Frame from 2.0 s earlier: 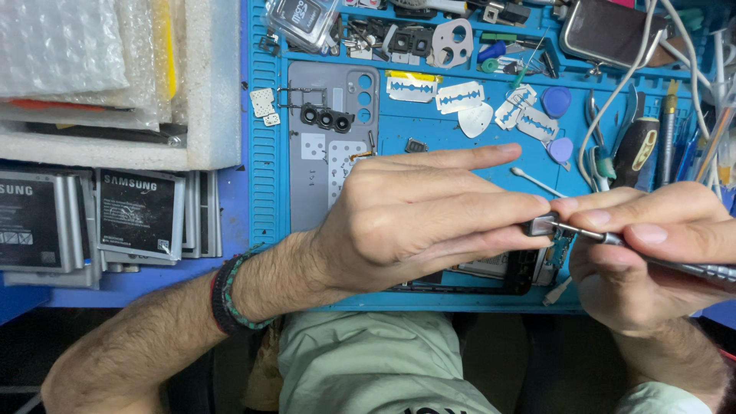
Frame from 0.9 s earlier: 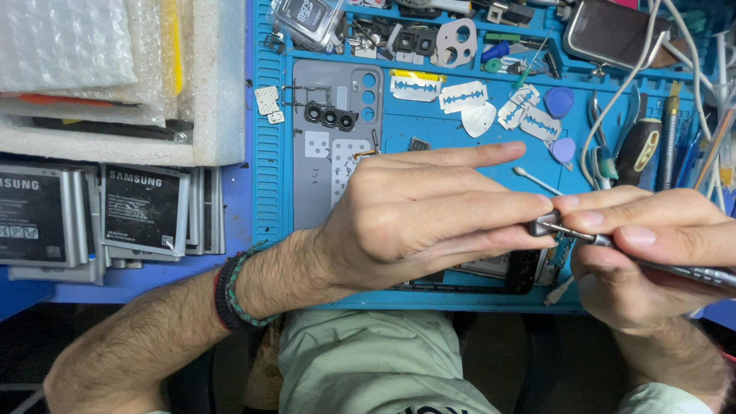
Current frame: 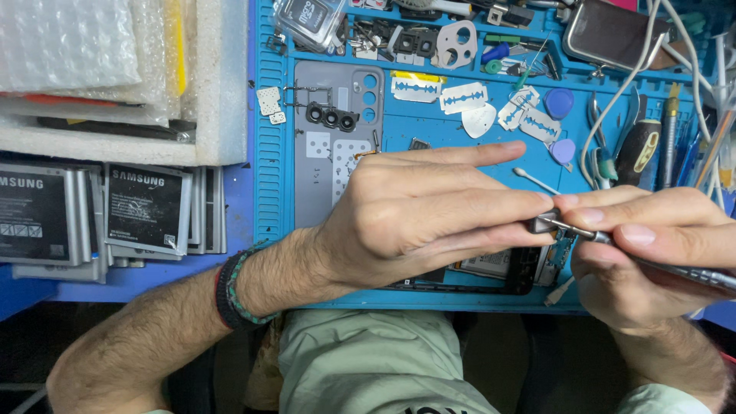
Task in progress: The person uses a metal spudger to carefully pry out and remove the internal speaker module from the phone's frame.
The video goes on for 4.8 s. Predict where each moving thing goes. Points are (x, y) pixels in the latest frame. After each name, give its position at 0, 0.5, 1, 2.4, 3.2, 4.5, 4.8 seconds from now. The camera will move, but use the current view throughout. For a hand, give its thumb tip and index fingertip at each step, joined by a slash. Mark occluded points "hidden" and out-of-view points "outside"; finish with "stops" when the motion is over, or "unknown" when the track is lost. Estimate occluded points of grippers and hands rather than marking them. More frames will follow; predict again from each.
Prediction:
small black speaker module: (544, 222) (545, 222) (549, 228) (540, 221) (556, 244) (565, 318) (538, 236)
metal spudger with round cap: (653, 255) (655, 258) (658, 257) (702, 185) outside hidden (646, 209)
left hand: (534, 247)/(549, 213) (533, 248)/(548, 211) (537, 252)/(546, 217) (535, 246)/(543, 207) (546, 265)/(554, 234) (557, 329)/(557, 307) (535, 264)/(534, 230)
right hand: (598, 247)/(628, 246) (605, 256)/(632, 246) (624, 265)/(642, 243) outside outside unknown

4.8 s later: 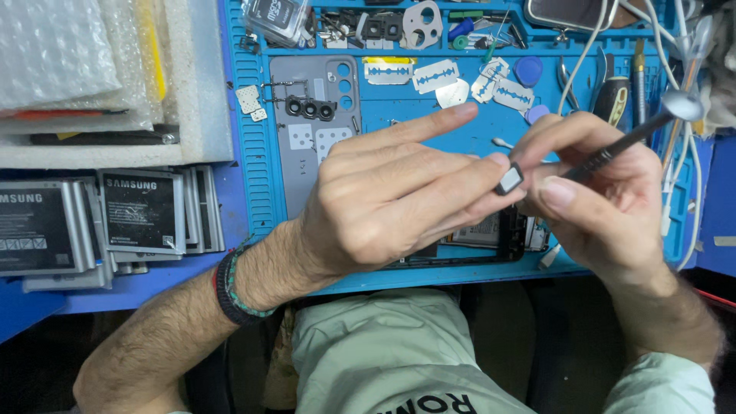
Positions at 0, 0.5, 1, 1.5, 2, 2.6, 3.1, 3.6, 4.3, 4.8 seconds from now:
small black speaker module: (509, 179) (517, 194) (518, 213) (520, 218) (529, 218) (522, 209) (523, 212) (522, 211) (521, 212) (515, 205)
metal spudger with round cap: (615, 149) (603, 156) (591, 162) (583, 162) (597, 157) (591, 158) (590, 161) stops
left hand: (510, 208)/(504, 175) (493, 205)/(507, 183) (468, 207)/(509, 187) (459, 210)/(504, 195) (533, 241)/(518, 200) (531, 238)/(523, 186) (529, 237)/(513, 189) (528, 237)/(511, 188) (527, 241)/(508, 191) (520, 214)/(499, 188)
right hand: (555, 193)/(534, 175) (539, 200)/(529, 201) (539, 212)/(524, 212) (533, 208)/(525, 214) (553, 210)/(533, 211) (541, 204)/(522, 203) (538, 206)/(515, 210) (536, 206)/(513, 208) stops

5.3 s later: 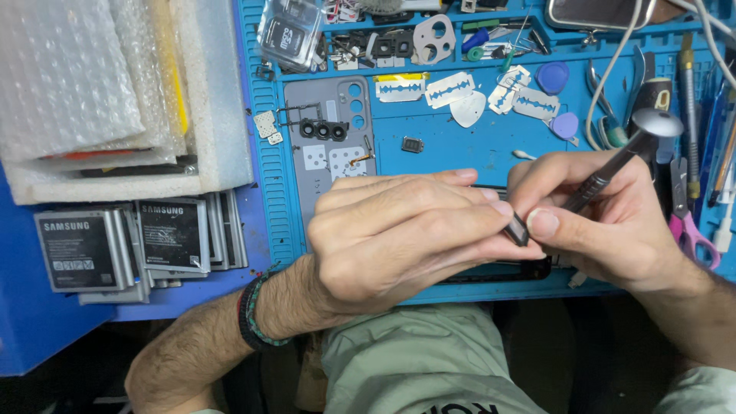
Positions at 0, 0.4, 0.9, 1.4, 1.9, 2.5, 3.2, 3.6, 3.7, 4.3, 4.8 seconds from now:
small black speaker module: (516, 229) (511, 231) (515, 233) (520, 227) (514, 213) (502, 163) (506, 178) (516, 181) (518, 182) (531, 187) (530, 207)
metal spudger with round cap: (600, 181) (585, 182) (592, 180) (601, 177) (602, 168) outside hidden hidden hidden hidden hidden
left hand: (526, 257)/(503, 225) (530, 264)/(499, 225) (536, 262)/(507, 227) (535, 251)/(514, 222) (523, 235)/(511, 201) (507, 182)/(495, 153) (505, 184)/(513, 173) (500, 203)/(511, 198) (494, 200)/(508, 192) (497, 208)/(517, 200) (517, 240)/(522, 234)
right hand: (533, 226)/(514, 227) (525, 228)/(506, 228) (527, 226)/(507, 226) (535, 217)/(514, 221) (530, 206)/(514, 203) outside (661, 153)/(684, 172) (518, 163)/(529, 158) (511, 174)/(527, 166) (527, 185)/(538, 162) (527, 212)/(536, 180)

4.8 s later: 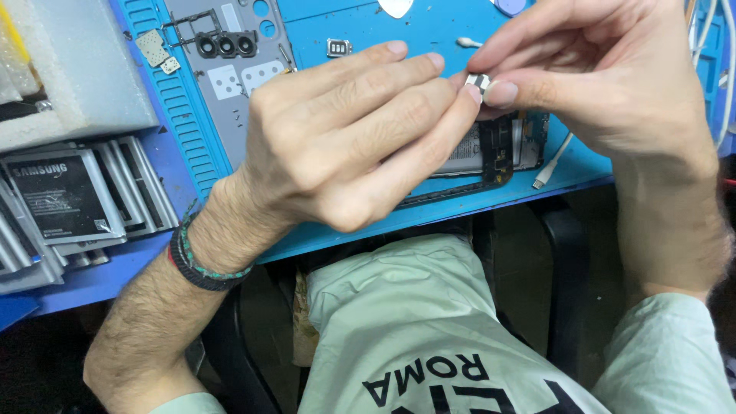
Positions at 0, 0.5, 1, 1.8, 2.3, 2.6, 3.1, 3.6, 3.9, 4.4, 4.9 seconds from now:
small black speaker module: (477, 84) (485, 96) (488, 105) (511, 141) (510, 139) (515, 142) (510, 141) (510, 141) (511, 142) (503, 141) (500, 140)
black plastic phone frame: (431, 168) (431, 168) (431, 168) (408, 168) stops
left hand: (458, 108)/(466, 106) (469, 104)/(475, 87) (481, 119)/(476, 99) (516, 150)/(500, 136) (502, 136)/(506, 127) (508, 132)/(507, 134) (511, 145)/(509, 130) (509, 150)/(508, 134) (515, 149)/(511, 132) (499, 148)/(496, 134) (500, 150)/(489, 135)
right hand: (480, 101)/(486, 62) (479, 118)/(486, 77) (487, 119)/(498, 74) (483, 230)/(506, 203) (483, 211)/(495, 206) stops

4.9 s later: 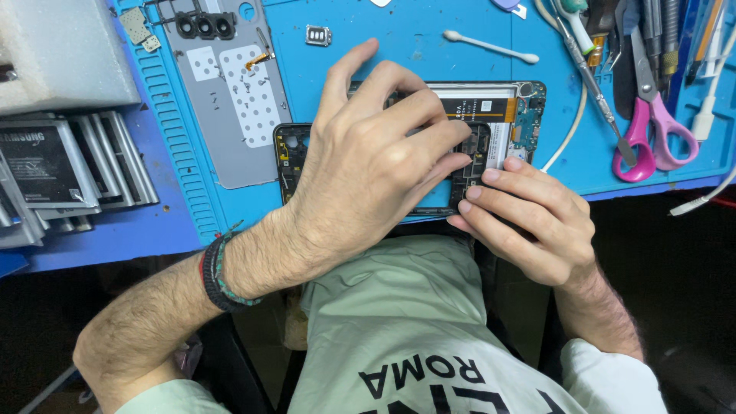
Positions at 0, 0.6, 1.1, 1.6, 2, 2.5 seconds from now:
small black speaker module: (469, 145) (466, 145) (466, 147) (458, 146) (456, 161) (480, 158)
black plastic phone frame: (383, 169) (382, 170) (384, 172) (373, 173) (371, 184) (365, 197)
left hand: (470, 156)/(455, 139) (470, 166)/(459, 134) (435, 225)/(413, 121) (416, 230)/(402, 118) (441, 216)/(405, 132) (411, 275)/(398, 137)
right hand: (454, 218)/(465, 213) (454, 219)/(465, 215) (451, 226)/(463, 217) (459, 236)/(468, 162) (488, 161)/(519, 115) (484, 155)/(493, 122)

